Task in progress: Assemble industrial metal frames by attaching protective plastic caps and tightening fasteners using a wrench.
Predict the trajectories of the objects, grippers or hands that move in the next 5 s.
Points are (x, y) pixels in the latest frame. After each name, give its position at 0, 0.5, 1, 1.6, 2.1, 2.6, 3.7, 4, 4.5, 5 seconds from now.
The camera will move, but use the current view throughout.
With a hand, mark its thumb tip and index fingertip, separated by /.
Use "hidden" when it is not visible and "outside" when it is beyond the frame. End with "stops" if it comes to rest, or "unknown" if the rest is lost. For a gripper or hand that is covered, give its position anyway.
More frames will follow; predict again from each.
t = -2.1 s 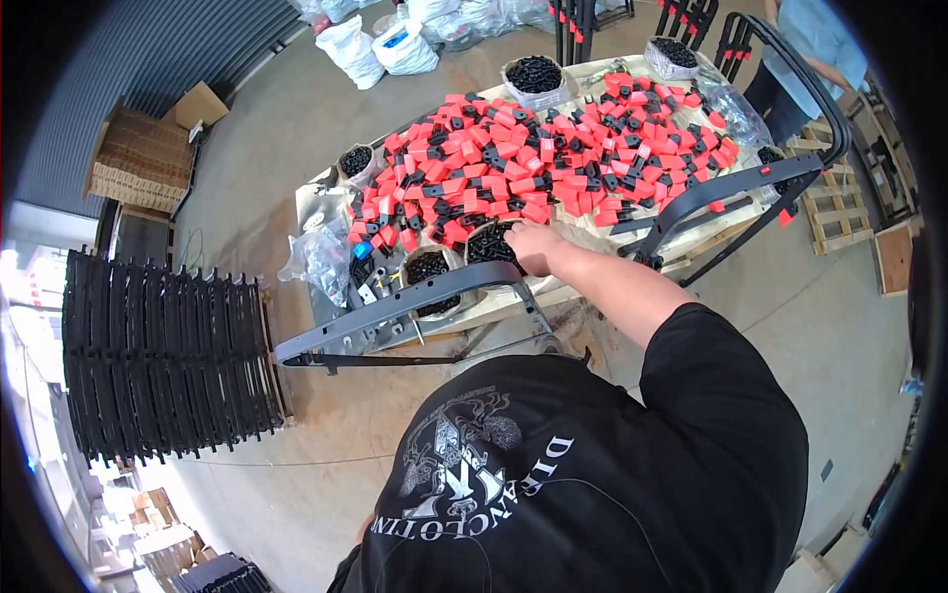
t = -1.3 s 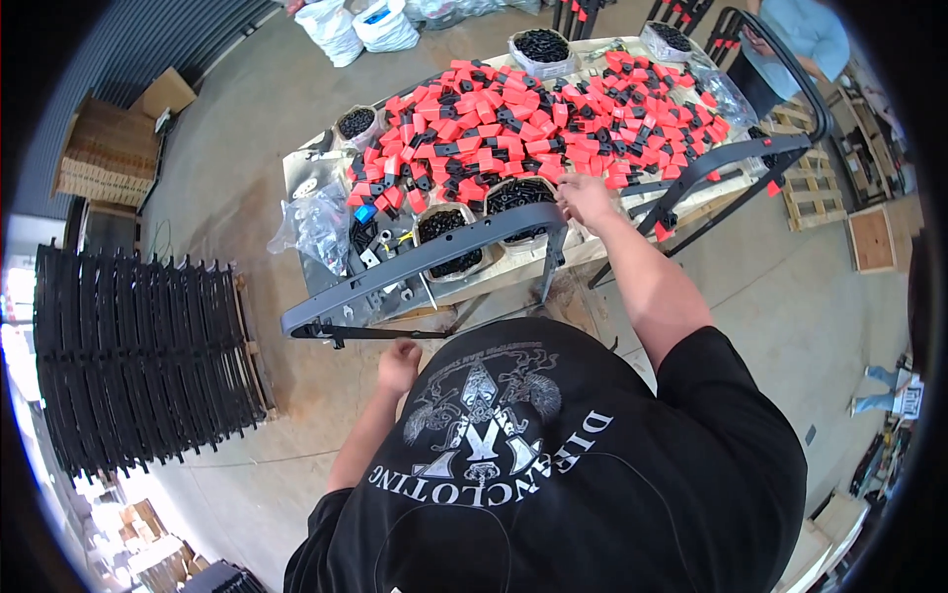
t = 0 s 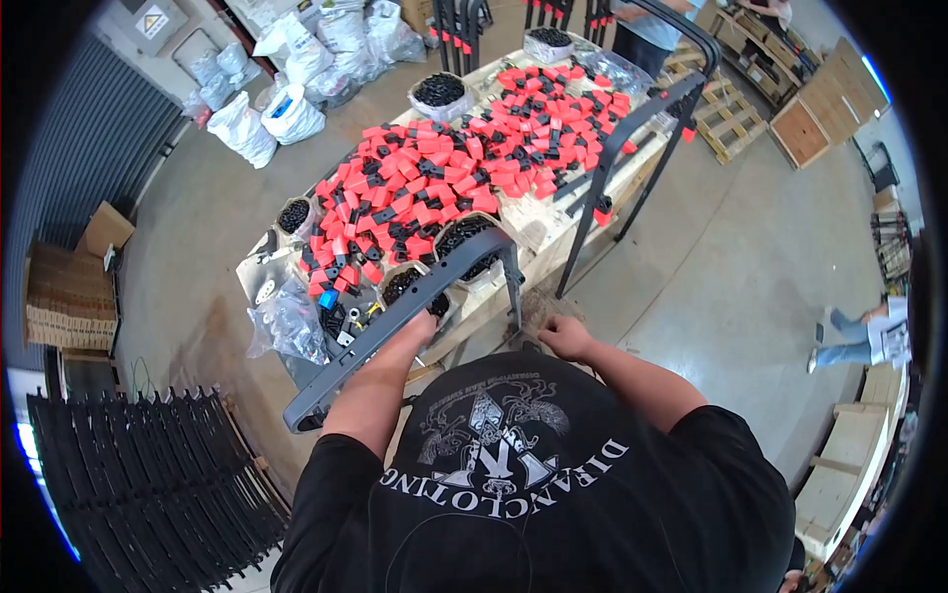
red and black plastic cap: hidden hidden hidden hidden hidden hidden (396, 289) (413, 319) (441, 406) (487, 361)
handful of black bolts: hidden hidden hidden hidden hidden (547, 319) (584, 307) (575, 316) (521, 337) (559, 308)
left hand: (433, 318)/(423, 304) (423, 315)/(416, 306) (428, 316)/(422, 310) (438, 315)/(421, 300) (451, 303)/(441, 296) (413, 262)/(397, 256) (407, 290)/(396, 294) (408, 324)/(398, 320) (418, 380)/(431, 380) (475, 346)/(479, 333)
right hand: (540, 332)/(548, 332) (518, 335)/(525, 335) (542, 333)/(550, 335) (518, 330)/(524, 332) (524, 317)/(526, 327) (535, 303)/(538, 316) (579, 300)/(583, 302) (568, 304)/(559, 307) (520, 326)/(511, 327) (543, 299)/(534, 306)

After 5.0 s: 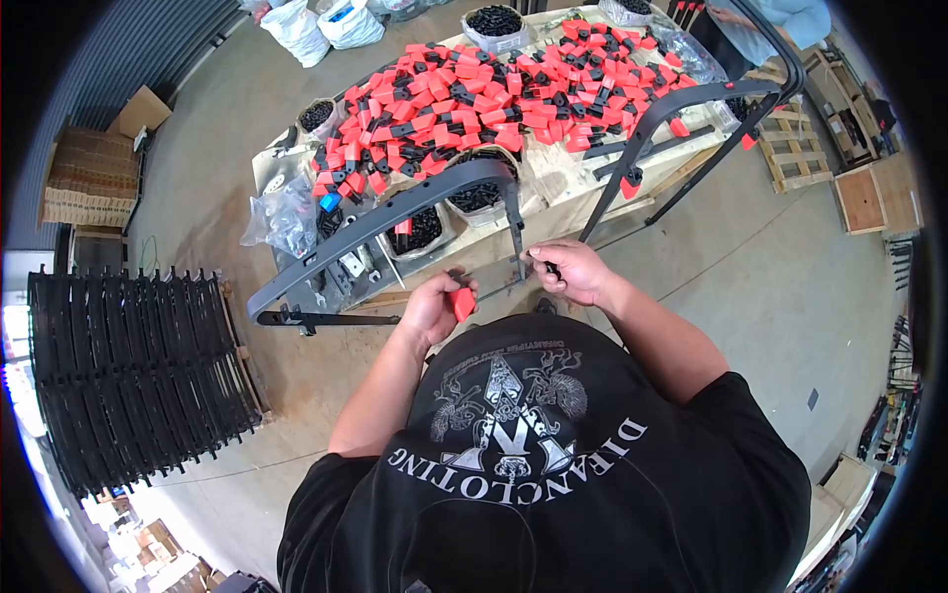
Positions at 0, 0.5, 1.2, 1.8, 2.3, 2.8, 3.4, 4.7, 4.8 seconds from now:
red and black plastic cap: (462, 301) (531, 262) (533, 243) (528, 243) (530, 245) (528, 249) (522, 222) stops
handful of black bolts: (551, 268) (555, 246) (540, 230) (540, 231) (538, 235) (546, 234) (547, 240) (537, 252) (535, 255)
left hand: (454, 282)/(463, 270) (531, 254)/(525, 250) (528, 243)/(527, 234) (527, 242)/(527, 242) (530, 244)/(528, 245) (529, 247)/(527, 251) (523, 256)/(516, 251) (537, 262)/(538, 241) (535, 264)/(536, 246)
right hand: (537, 253)/(526, 258) (548, 237)/(547, 237) (533, 221)/(524, 222) (535, 218)/(524, 219) (529, 221)/(520, 223) (526, 220)/(535, 229) (548, 198)/(530, 233) (532, 211)/(516, 239) (531, 210)/(514, 240)

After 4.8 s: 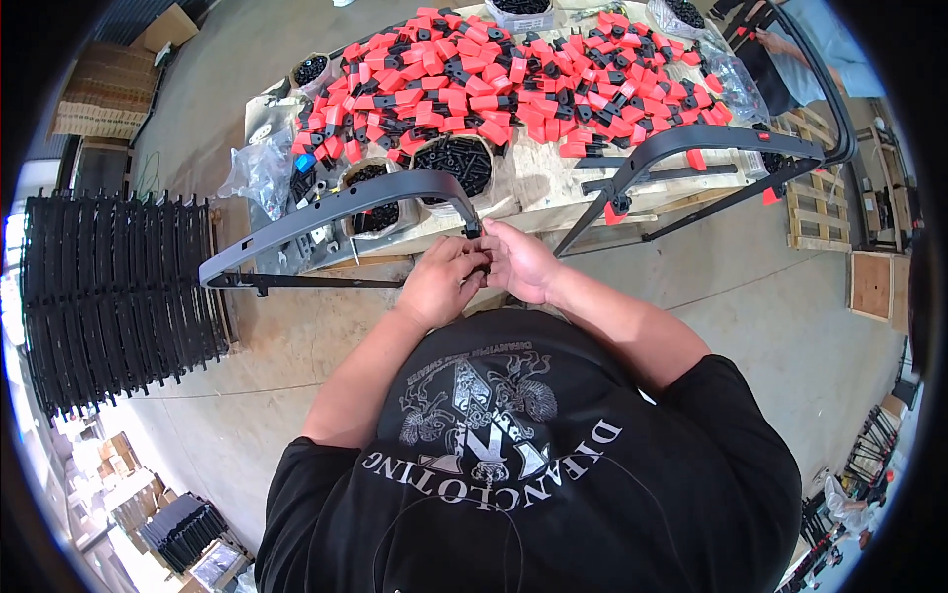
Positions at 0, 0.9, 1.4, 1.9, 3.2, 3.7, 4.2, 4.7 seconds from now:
left hand: (479, 278)/(484, 260) (446, 229)/(449, 228) (458, 228)/(463, 234) (458, 221)/(457, 248) (455, 228)/(461, 242) (452, 225)/(455, 247) (402, 224)/(393, 227) (364, 211)/(352, 203)
right hand: (489, 220)/(465, 246) (486, 233)/(495, 231) (479, 236)/(493, 232) (481, 237)/(492, 236) (476, 237)/(486, 236) (474, 239)/(485, 238) (502, 250)/(508, 262) (484, 282)/(487, 294)

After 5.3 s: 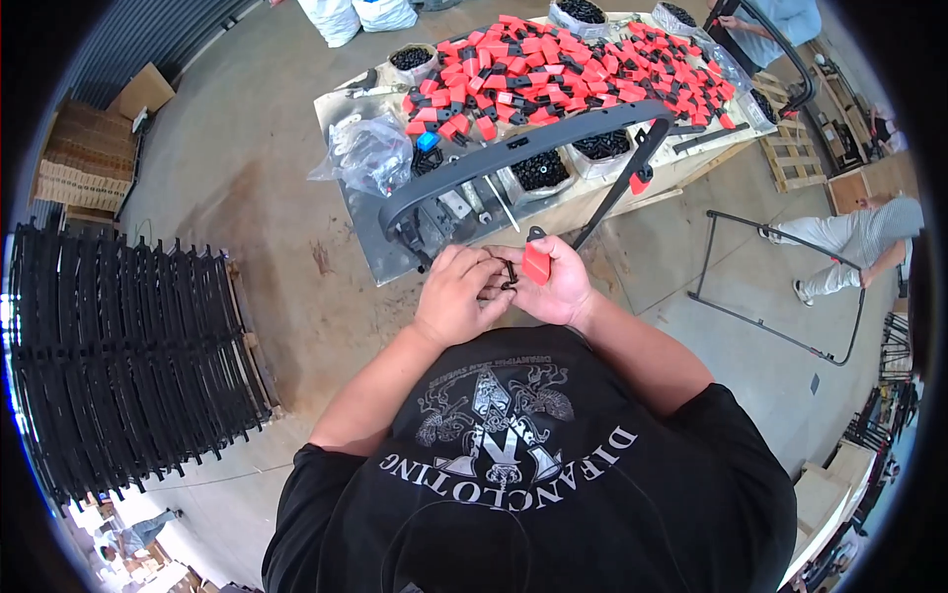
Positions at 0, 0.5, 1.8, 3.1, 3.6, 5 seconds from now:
red and black plastic cap: (535, 261) (484, 281) (437, 285) (429, 268) stops
handful of black bolts: (510, 276) (463, 295) hidden (447, 292) (446, 287) hidden
left hand: (505, 295)/(499, 268) (473, 302)/(466, 287) (404, 271)/(410, 274) (450, 298)/(443, 286) (441, 292)/(444, 281) (421, 273)/(414, 282)
right hand: (535, 239)/(486, 254) (483, 264)/(450, 275) (432, 289)/(431, 285) (456, 256)/(441, 274) (450, 283)/(448, 287) (433, 254)/(443, 269)

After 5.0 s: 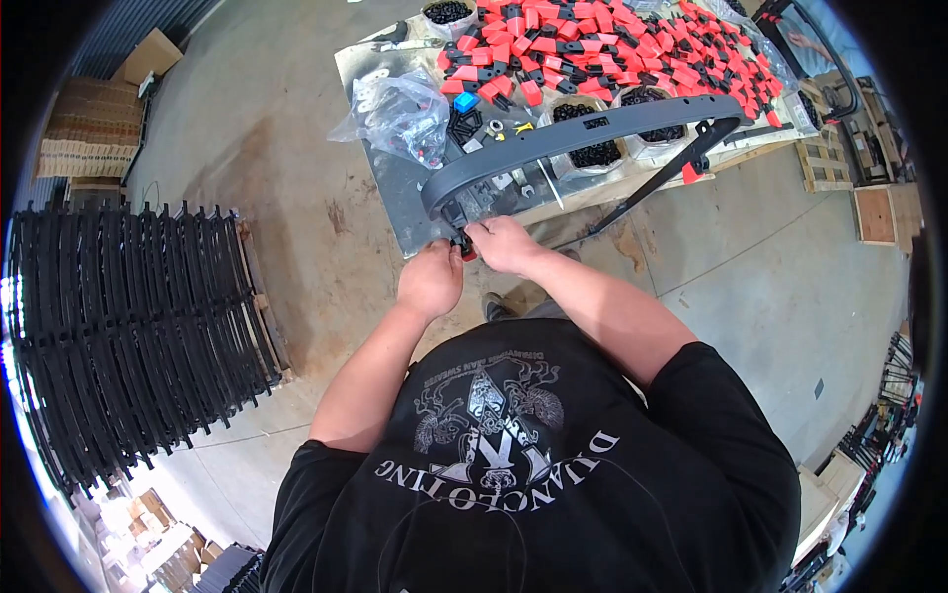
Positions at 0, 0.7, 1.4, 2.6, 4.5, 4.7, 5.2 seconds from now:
metal ratchet wrench: (498, 132) (498, 132) hidden (549, 248) (495, 254) (474, 249) (487, 292)
T-handle hex key with yellow and black grip: (547, 178) (547, 178) hidden (488, 247) (450, 292) (446, 308) (450, 311)
left hand: (456, 250)/(445, 258) (454, 251)/(446, 260) (460, 246)/(451, 254) (507, 262)/(489, 235) (431, 241)/(432, 242) (437, 240)/(432, 246) (445, 240)/(433, 245)
right hand: (468, 229)/(478, 245) (467, 229)/(473, 240) (518, 168)/(532, 156) (538, 276)/(547, 240) (502, 261)/(509, 248) (483, 264)/(490, 244) (478, 268)/(483, 268)

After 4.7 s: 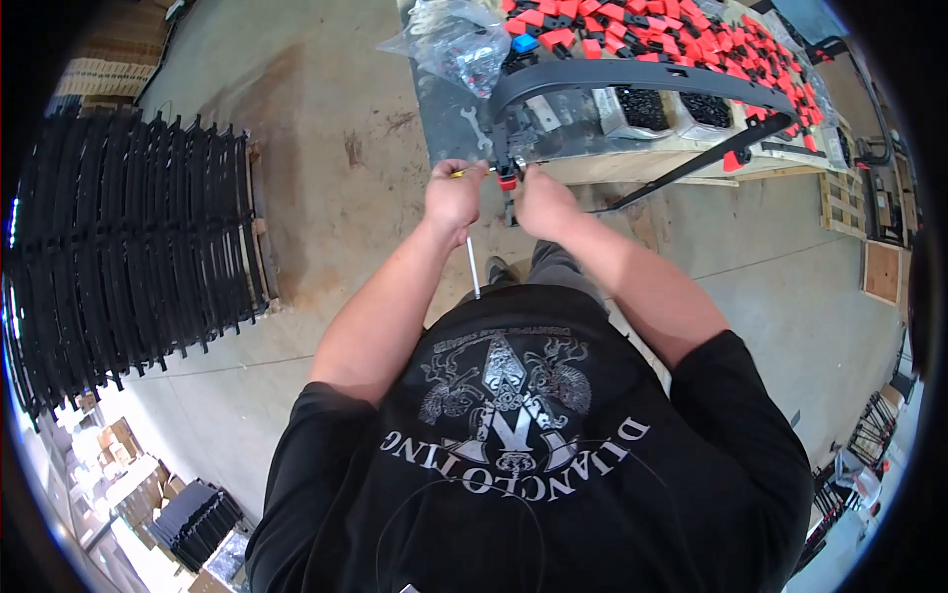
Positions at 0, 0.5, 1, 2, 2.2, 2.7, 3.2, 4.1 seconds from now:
metal ratchet wrench: (524, 175) (534, 218) (528, 217) (536, 233) (528, 237) stops
T-handle hex key with yellow and black grip: (470, 242) (473, 246) (472, 246) (453, 229) (446, 231) (451, 226) (440, 224) (438, 219)
left hand: (482, 162)/(474, 169) (490, 164)/(475, 168) (486, 167)/(474, 173) (479, 167)/(465, 173) (475, 168)/(460, 175) (478, 162)/(464, 169) (470, 166)/(456, 173) (460, 158)/(447, 165)
right hand: (523, 198)/(532, 181) (519, 199)/(523, 202) (515, 199)/(516, 206) (505, 214)/(501, 218) (511, 209)/(508, 202) (508, 210)/(509, 210) (492, 213)/(489, 218) (494, 219)/(494, 223)

